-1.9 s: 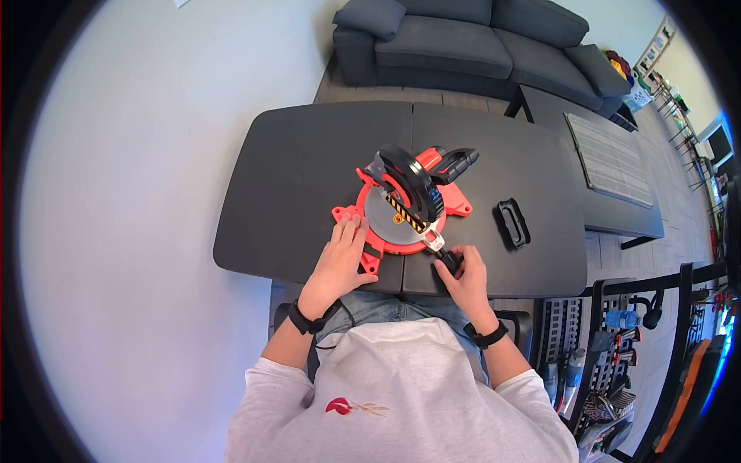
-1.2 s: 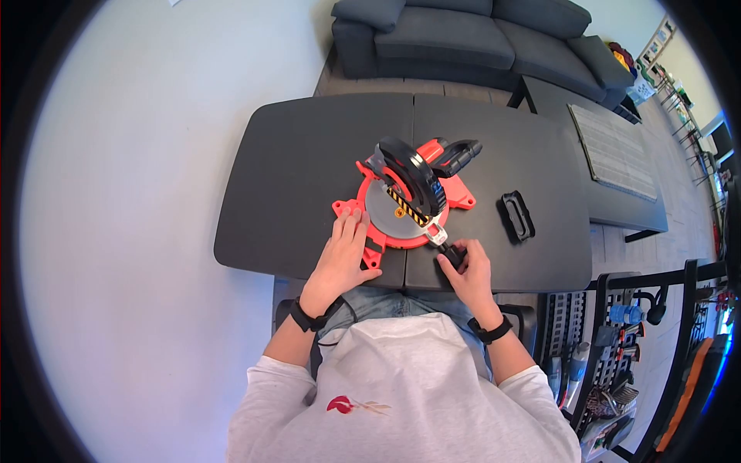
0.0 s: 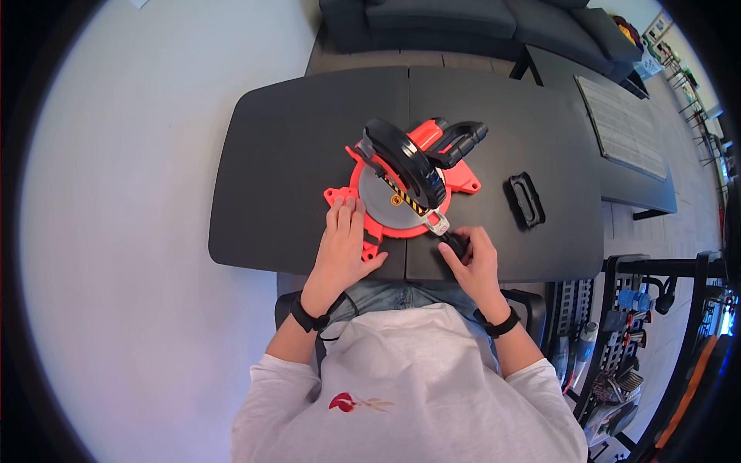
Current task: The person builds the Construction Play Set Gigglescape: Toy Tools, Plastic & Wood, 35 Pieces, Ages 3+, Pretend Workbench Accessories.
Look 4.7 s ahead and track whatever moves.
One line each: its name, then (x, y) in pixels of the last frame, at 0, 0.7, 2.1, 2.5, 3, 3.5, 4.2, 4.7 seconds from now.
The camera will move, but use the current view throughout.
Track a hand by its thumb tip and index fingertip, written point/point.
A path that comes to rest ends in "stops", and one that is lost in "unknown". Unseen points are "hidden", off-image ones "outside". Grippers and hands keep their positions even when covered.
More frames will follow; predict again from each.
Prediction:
black toy knob handle: (455, 244) (456, 246) (476, 245) stops
left hand: (380, 255)/(360, 202) (381, 256)/(360, 203) (380, 257)/(359, 205) (381, 257)/(360, 205) (350, 238)/(339, 195) (354, 179)/(341, 148) (364, 167)/(361, 139) (362, 165)/(360, 140)
right hand: (443, 246)/(457, 233) (446, 245)/(456, 228) (466, 246)/(478, 233) (463, 246)/(482, 232) (461, 246)/(486, 220) (461, 250)/(479, 229) stops

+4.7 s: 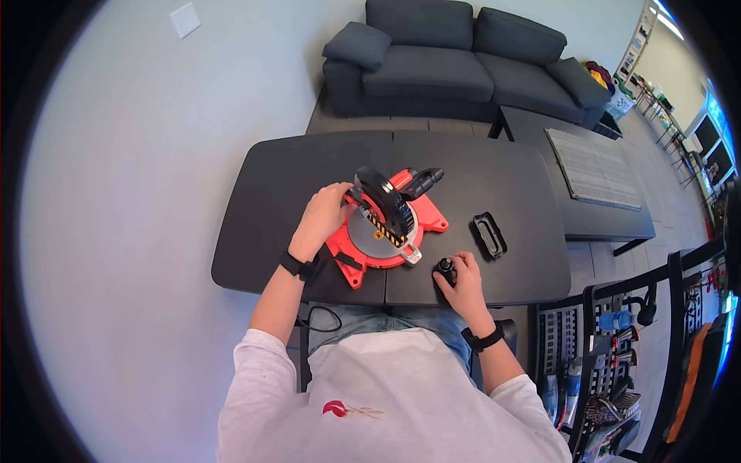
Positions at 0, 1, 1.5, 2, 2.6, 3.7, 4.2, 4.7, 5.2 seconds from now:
left hand: (352, 205)/(352, 186) (345, 202)/(344, 188) (351, 200)/(354, 184) (354, 202)/(360, 192) (355, 204)/(367, 189) (354, 202)/(354, 184) (356, 210)/(355, 192) (360, 213)/(355, 199) (363, 217)/(355, 202)

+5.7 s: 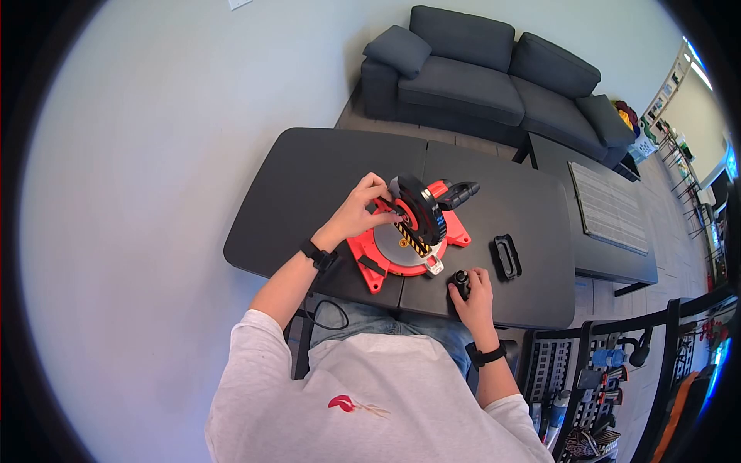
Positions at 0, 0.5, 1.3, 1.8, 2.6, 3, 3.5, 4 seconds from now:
left hand: (396, 219)/(388, 206) (396, 220)/(388, 205) (410, 234)/(403, 200) (408, 232)/(405, 202) (411, 231)/(404, 201) (412, 233)/(407, 201) (405, 232)/(399, 200) (398, 221)/(397, 207)

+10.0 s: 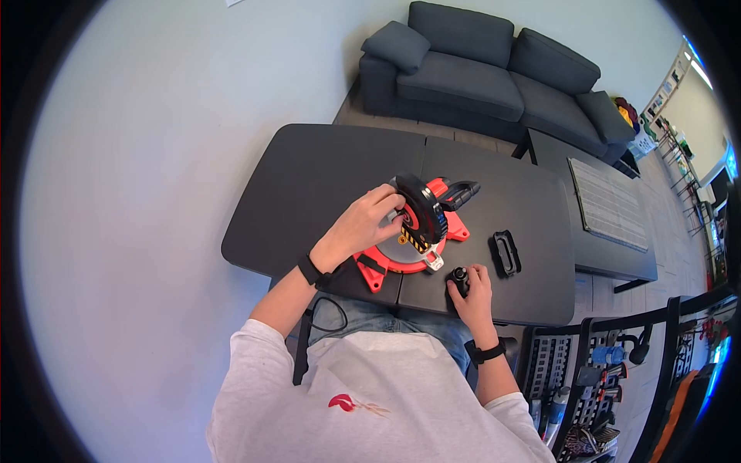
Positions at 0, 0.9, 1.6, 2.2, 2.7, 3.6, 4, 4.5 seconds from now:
left hand: (398, 218)/(399, 206) (379, 206)/(380, 195) (381, 197)/(379, 184) (380, 196)/(378, 186) (379, 197)/(379, 184) (369, 243)/(365, 221) (376, 240)/(373, 217) (404, 223)/(404, 197)

